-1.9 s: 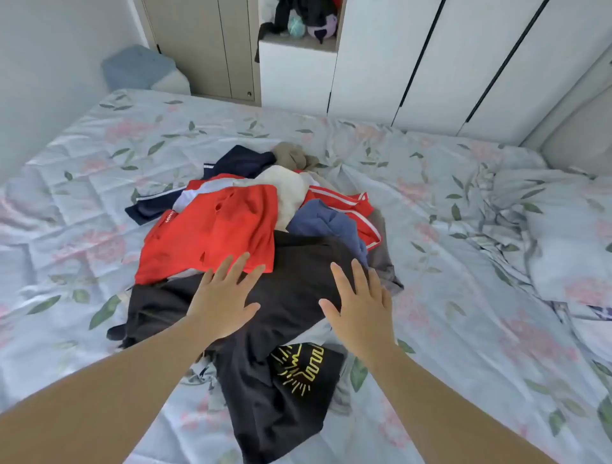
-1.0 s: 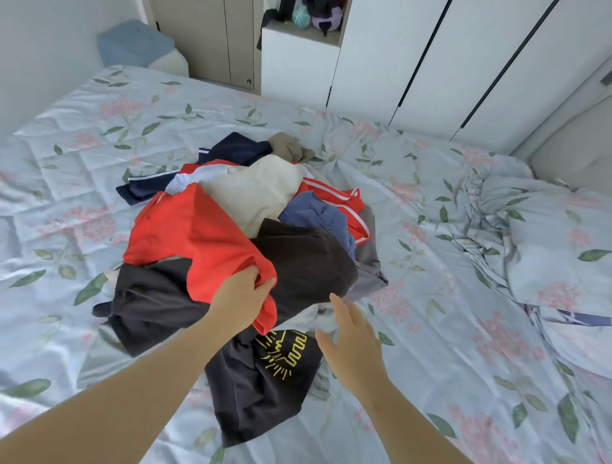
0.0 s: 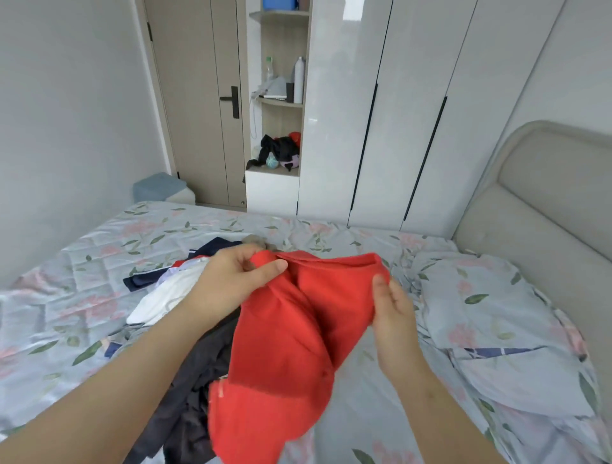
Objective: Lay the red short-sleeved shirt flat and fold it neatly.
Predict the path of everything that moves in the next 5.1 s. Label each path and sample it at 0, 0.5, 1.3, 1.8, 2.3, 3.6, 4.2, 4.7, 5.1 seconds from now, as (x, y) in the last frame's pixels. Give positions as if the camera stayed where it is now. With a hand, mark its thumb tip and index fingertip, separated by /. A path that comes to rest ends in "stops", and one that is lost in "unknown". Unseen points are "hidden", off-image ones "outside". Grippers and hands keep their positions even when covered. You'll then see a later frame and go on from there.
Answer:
red short-sleeved polo shirt: (292, 344) (327, 414) (200, 408) (176, 413) (185, 363) (189, 380) (199, 369) (195, 341) (205, 334)
left hand: (293, 258)/(271, 275) (321, 359)/(318, 329) (208, 339)/(213, 318) (221, 345)/(214, 355) (214, 303)/(217, 301) (258, 322)/(261, 328) (267, 320)/(266, 323) (270, 291)/(278, 297) (244, 264)/(251, 268)
right hand: (373, 276)/(360, 288) (312, 318)/(317, 338) (258, 373)/(254, 380) (224, 387)/(233, 392) (295, 337)/(287, 328) (297, 370)/(283, 357) (305, 351)/(292, 337) (267, 322)/(298, 309) (291, 326)/(293, 326)

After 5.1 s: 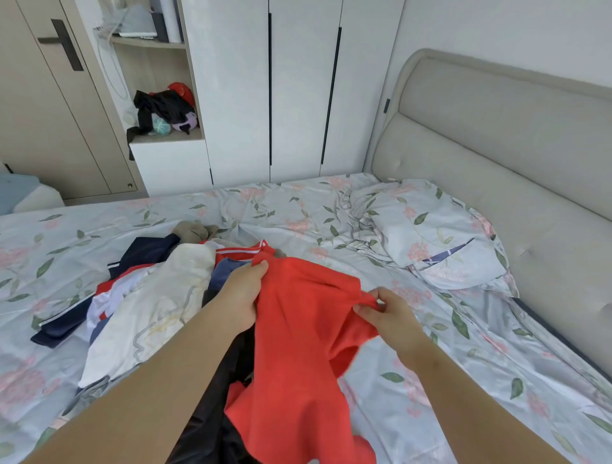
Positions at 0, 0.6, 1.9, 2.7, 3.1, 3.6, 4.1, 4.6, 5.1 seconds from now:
red short-sleeved polo shirt: (298, 359) (294, 377) (333, 366) (367, 362) (459, 366) (588, 412) outside outside outside
left hand: (268, 262)/(275, 264) (319, 289)/(313, 288) (320, 281)/(331, 278) (376, 257)/(393, 267) (388, 295)/(405, 307) (434, 277)/(471, 292) (357, 364)/(350, 364) (466, 332)/(506, 345) outside
right hand: (355, 306)/(361, 306) (336, 331)/(337, 325) (369, 280)/(390, 268) (416, 368)/(414, 368) (491, 301)/(496, 301) outside (551, 343)/(546, 341) outside outside

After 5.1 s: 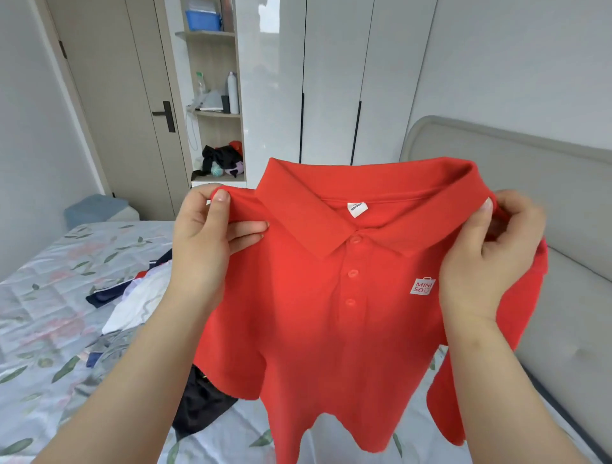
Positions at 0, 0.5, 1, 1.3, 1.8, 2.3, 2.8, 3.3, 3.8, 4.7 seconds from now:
red short-sleeved polo shirt: (344, 306) (321, 388) (320, 425) (317, 428) (323, 422) (324, 418) (319, 418) (318, 409) (316, 412) (321, 436)
left hand: (222, 188)/(233, 194) (292, 316)/(277, 296) (304, 408)/(300, 381) (305, 401)/(300, 379) (305, 409)/(301, 382) (301, 406)/(295, 392) (269, 389)/(262, 376) (251, 376)/(239, 376) (245, 374)/(235, 356) outside
right hand: (489, 204)/(487, 199) (357, 322)/(367, 300) (341, 408)/(345, 390) (342, 403)/(346, 386) (377, 371)/(379, 374) (383, 379)/(400, 386) (341, 388)/(346, 372) (321, 395)/(331, 379) (321, 395)/(330, 379) outside/(398, 462)

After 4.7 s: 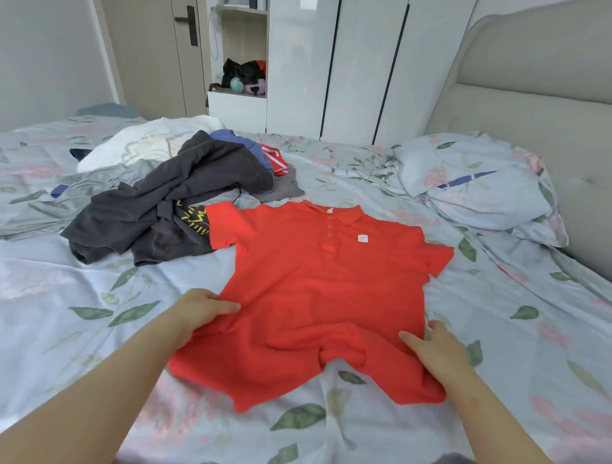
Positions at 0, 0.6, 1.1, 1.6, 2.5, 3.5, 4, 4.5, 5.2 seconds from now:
red short-sleeved polo shirt: (320, 292) (318, 295) (325, 323) (328, 326) (321, 321) (323, 282) (328, 279) (332, 284) (335, 301)
left hand: (242, 309)/(232, 310) (243, 351)/(246, 334) (229, 375)/(228, 370) (232, 346)/(226, 343) (238, 264)/(230, 283) (221, 214)/(227, 233) (282, 222)/(276, 220) (304, 244)/(299, 234) (329, 255)/(313, 239)
right hand: (398, 333)/(423, 327) (388, 368)/(386, 354) (437, 392)/(435, 402) (495, 387)/(502, 404) (336, 298)/(346, 281) (321, 268)/(334, 253) (321, 267)/(334, 253) (376, 269)/(390, 257) (452, 254)/(461, 258)

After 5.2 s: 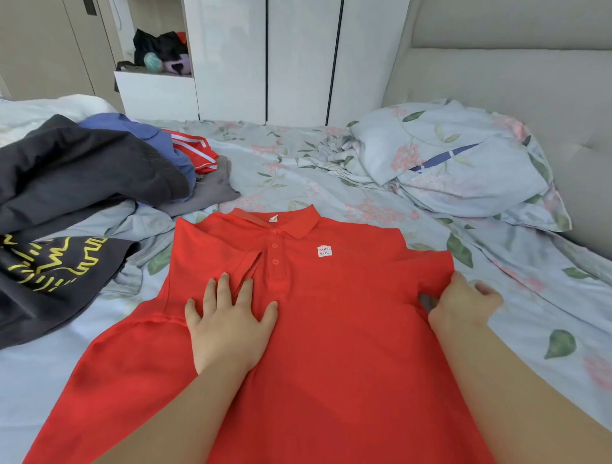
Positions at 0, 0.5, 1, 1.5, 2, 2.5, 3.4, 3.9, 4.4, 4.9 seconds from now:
red short-sleeved polo shirt: (296, 340) (285, 331) (287, 341) (286, 326) (306, 344) (209, 348) (216, 434) outside outside outside
left hand: (273, 296)/(248, 270) (274, 295)/(251, 270) (267, 295)/(266, 270) (390, 265)/(360, 269) (326, 245)/(333, 241) (166, 272)/(192, 239) (153, 351)/(187, 343) outside/(91, 444) outside outside
right hand: (450, 268)/(463, 272) (365, 264)/(359, 245) (397, 311)/(399, 303) (403, 317)/(403, 314) (358, 309)/(345, 290) (178, 366)/(171, 328) (265, 449)/(277, 454) outside outside unknown

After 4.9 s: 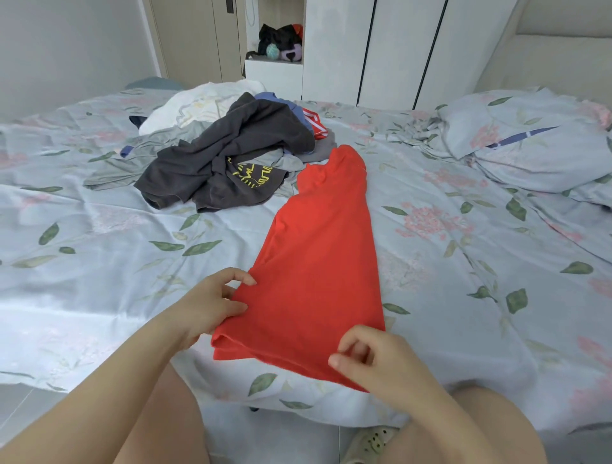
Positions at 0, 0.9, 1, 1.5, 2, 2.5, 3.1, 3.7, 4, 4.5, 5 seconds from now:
red short-sleeved polo shirt: (316, 268) (315, 271) (315, 266) (319, 253) (323, 234) (327, 227) (332, 227) (326, 243) (319, 258) (322, 259) (353, 221)
left hand: (245, 310)/(258, 289) (270, 230)/(264, 220) (263, 234)/(256, 226) (282, 208)/(280, 204) (316, 175)/(306, 177) (320, 167)/(314, 164) (317, 168)/(303, 165) (304, 210)/(300, 212) (294, 236)/(288, 240) (278, 246)/(284, 250) (291, 189)/(301, 187)
right hand: (328, 357)/(339, 358) (359, 260)/(361, 264) (366, 266)/(365, 267) (362, 232)/(363, 233) (348, 186)/(350, 199) (354, 170)/(359, 179) (363, 168)/(369, 179) (360, 225)/(361, 218) (360, 240)/(359, 244) (369, 261)/(360, 261) (420, 201)/(411, 193)

